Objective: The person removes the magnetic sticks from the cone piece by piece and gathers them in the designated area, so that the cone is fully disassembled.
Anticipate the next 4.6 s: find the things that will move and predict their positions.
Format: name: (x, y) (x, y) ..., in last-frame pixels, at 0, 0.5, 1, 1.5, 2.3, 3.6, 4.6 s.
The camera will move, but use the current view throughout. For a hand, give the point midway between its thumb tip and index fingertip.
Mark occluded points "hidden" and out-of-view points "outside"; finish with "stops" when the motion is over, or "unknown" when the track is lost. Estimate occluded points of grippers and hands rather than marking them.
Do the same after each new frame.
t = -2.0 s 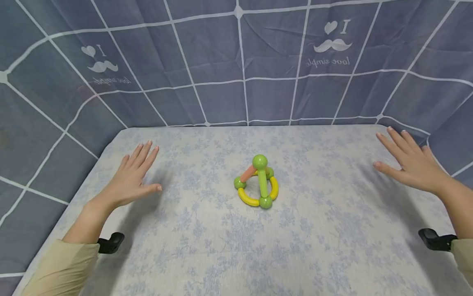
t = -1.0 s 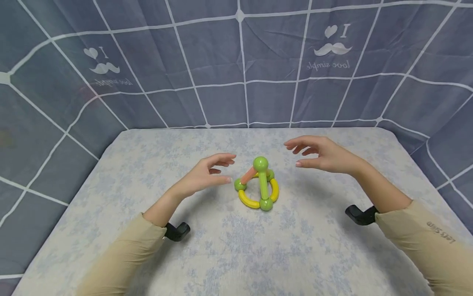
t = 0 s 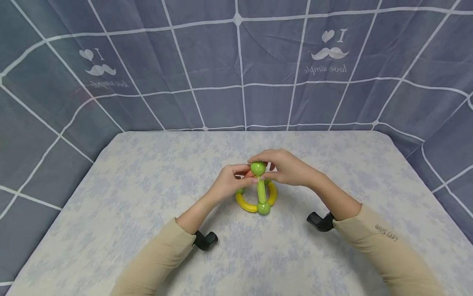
green magnetic ball: (258, 168) (257, 168) (257, 169) (257, 170) (263, 163) (303, 155) (307, 152)
right hand: (252, 171) (252, 173) (251, 174) (251, 174) (258, 166) (296, 157) (302, 152)

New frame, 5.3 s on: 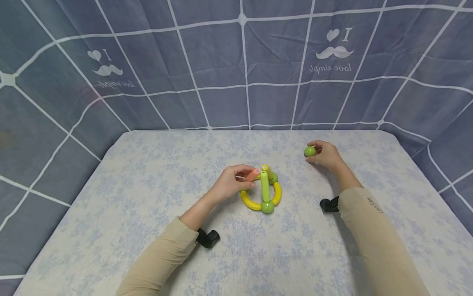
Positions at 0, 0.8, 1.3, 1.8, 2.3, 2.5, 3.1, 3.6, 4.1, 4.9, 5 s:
straight yellow magnetic stick: (268, 170) (268, 170) (268, 170) (268, 170) (268, 170) (268, 168) (272, 156) (271, 156) (274, 152) (287, 148) (291, 147)
left hand: (254, 178) (249, 181) (247, 184) stops
right hand: (305, 152) (310, 150) (286, 164) (266, 173) (264, 176) (264, 174) (266, 163) (266, 161) (269, 157) (284, 152) (287, 152)

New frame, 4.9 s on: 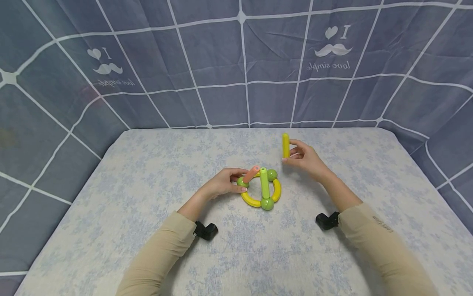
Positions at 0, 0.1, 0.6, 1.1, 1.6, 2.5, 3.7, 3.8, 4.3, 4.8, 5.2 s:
straight yellow magnetic stick: (286, 146) (290, 145) (308, 145) (317, 148) (322, 148) (318, 148) stops
right hand: (283, 150) (286, 150) (306, 149) (316, 151) (320, 152) (317, 152) (316, 152) (311, 155) (280, 173) (263, 186) (261, 192)

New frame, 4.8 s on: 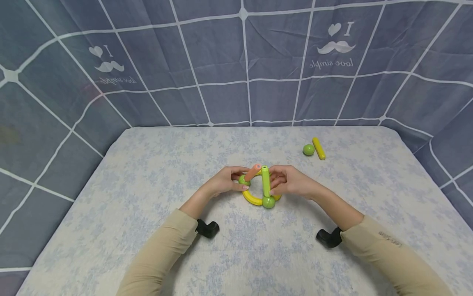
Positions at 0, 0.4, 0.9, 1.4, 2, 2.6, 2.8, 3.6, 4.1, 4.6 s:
light green magnetic stick: (266, 182) (266, 181) (268, 183) (267, 186) (264, 194) (260, 198) (263, 186) (299, 157) (321, 153) (334, 154)
right hand: (264, 185) (262, 191) (263, 193) (264, 196) (263, 200) (258, 201) (261, 195) (295, 166) (316, 160) (332, 160)

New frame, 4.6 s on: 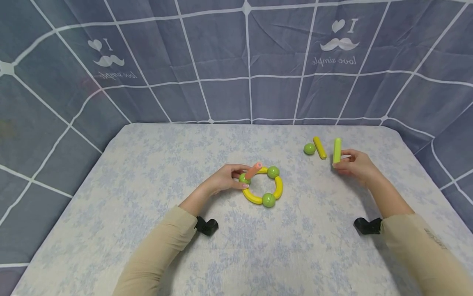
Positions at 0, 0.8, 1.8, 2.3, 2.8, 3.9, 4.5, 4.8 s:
light green magnetic stick: (337, 152) (332, 145) (328, 147) (328, 143) stops
salmon pink magnetic stick: (253, 170) (253, 170) (253, 170) (253, 170) (253, 170) (253, 169) (252, 162) (251, 161)
right hand: (333, 159) (332, 153) (330, 151) (330, 148) (299, 152) (247, 172) (247, 163) (246, 161)

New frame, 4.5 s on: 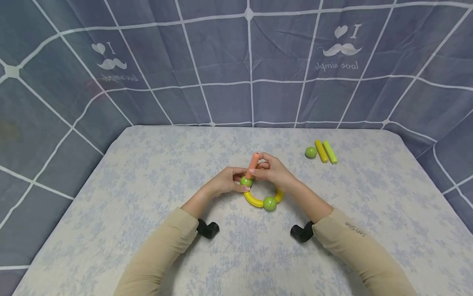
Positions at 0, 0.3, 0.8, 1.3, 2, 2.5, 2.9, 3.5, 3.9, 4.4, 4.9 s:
salmon pink magnetic stick: (253, 165) (252, 164) (251, 163) (252, 164) (247, 164) (249, 162) (276, 152) (323, 147) (338, 149) stops
right hand: (248, 167) (247, 165) (247, 164) (247, 165) (244, 166) (246, 163) (273, 153) (318, 146) (335, 147) stops

